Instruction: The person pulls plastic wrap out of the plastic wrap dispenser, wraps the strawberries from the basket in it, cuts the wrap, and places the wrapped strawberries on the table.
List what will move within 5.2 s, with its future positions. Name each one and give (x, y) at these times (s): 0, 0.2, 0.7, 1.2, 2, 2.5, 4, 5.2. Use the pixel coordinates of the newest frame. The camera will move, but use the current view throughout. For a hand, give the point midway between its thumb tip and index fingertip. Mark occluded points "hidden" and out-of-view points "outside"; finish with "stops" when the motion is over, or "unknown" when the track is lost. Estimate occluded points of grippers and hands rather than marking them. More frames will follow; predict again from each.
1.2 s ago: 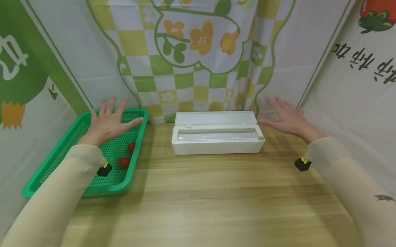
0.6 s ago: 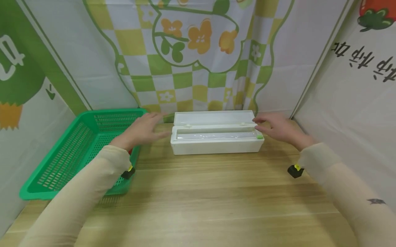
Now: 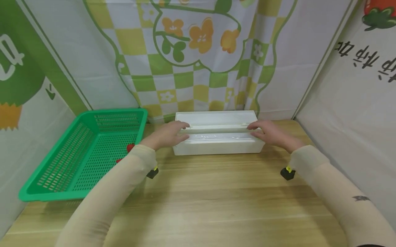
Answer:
clear plastic wrap sheet: (218, 137) (218, 137) (218, 137) (219, 137) (219, 136) (218, 134) (219, 132) (218, 121)
left hand: (184, 132) (187, 132) (189, 133) (188, 133) (185, 135) (184, 135) (179, 127) (175, 111)
right hand: (243, 131) (242, 131) (241, 132) (240, 131) (239, 133) (241, 132) (246, 125) (252, 108)

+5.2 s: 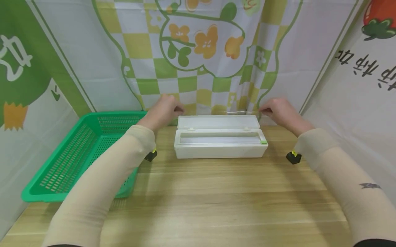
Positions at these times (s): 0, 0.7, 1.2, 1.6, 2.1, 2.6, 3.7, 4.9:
clear plastic wrap sheet: (221, 125) (223, 116) (224, 109) (225, 105) (225, 100) (227, 94) (229, 94) (232, 121)
left hand: (179, 114) (179, 96) (177, 83) (177, 74) (175, 63) (175, 54) (171, 59) unknown
right hand: (254, 112) (262, 96) (265, 83) (269, 73) (274, 62) (280, 53) (291, 56) (309, 114)

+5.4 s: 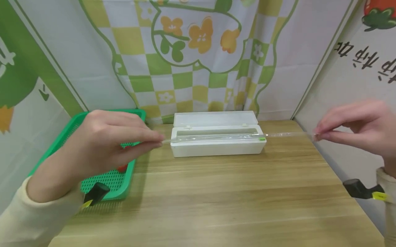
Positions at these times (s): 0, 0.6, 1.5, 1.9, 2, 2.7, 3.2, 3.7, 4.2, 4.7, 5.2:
clear plastic wrap sheet: (229, 137) (227, 166) (226, 176) (225, 181) (224, 181) (223, 185) (224, 188) stops
right hand: (312, 136) (300, 174) (283, 197) (275, 203) (275, 203) (271, 213) (269, 218) (268, 220) stops

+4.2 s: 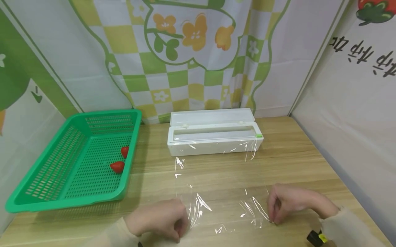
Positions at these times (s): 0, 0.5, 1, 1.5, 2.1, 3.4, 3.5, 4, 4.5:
left hand: (172, 235) (171, 236) (169, 238) (162, 207) (122, 161) (118, 162) (119, 162) (118, 165) (118, 168)

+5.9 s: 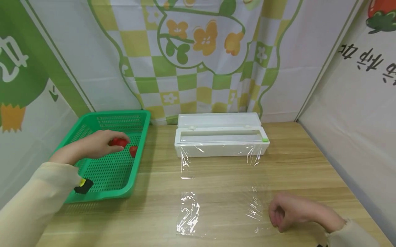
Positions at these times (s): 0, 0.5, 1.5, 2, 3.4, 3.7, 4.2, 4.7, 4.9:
clear plastic wrap sheet: (223, 191) (223, 191) (223, 191) (223, 192) hidden (223, 184) stops
red strawberry with stem: (119, 143) (134, 132) (189, 159) (207, 174) (231, 210) stops
left hand: (124, 146) (139, 136) (192, 161) (207, 175) (229, 212) (230, 211) (226, 212) stops

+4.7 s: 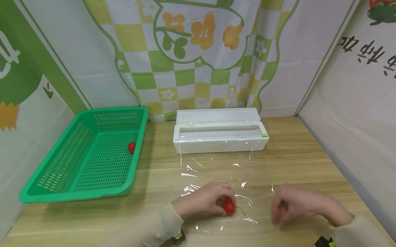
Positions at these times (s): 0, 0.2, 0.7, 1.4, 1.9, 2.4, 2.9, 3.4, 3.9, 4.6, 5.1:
right hand: (270, 222) (260, 227) (251, 231) (247, 219) (244, 202) (241, 198) (242, 197) (255, 206) (268, 199) (255, 183) (229, 203)

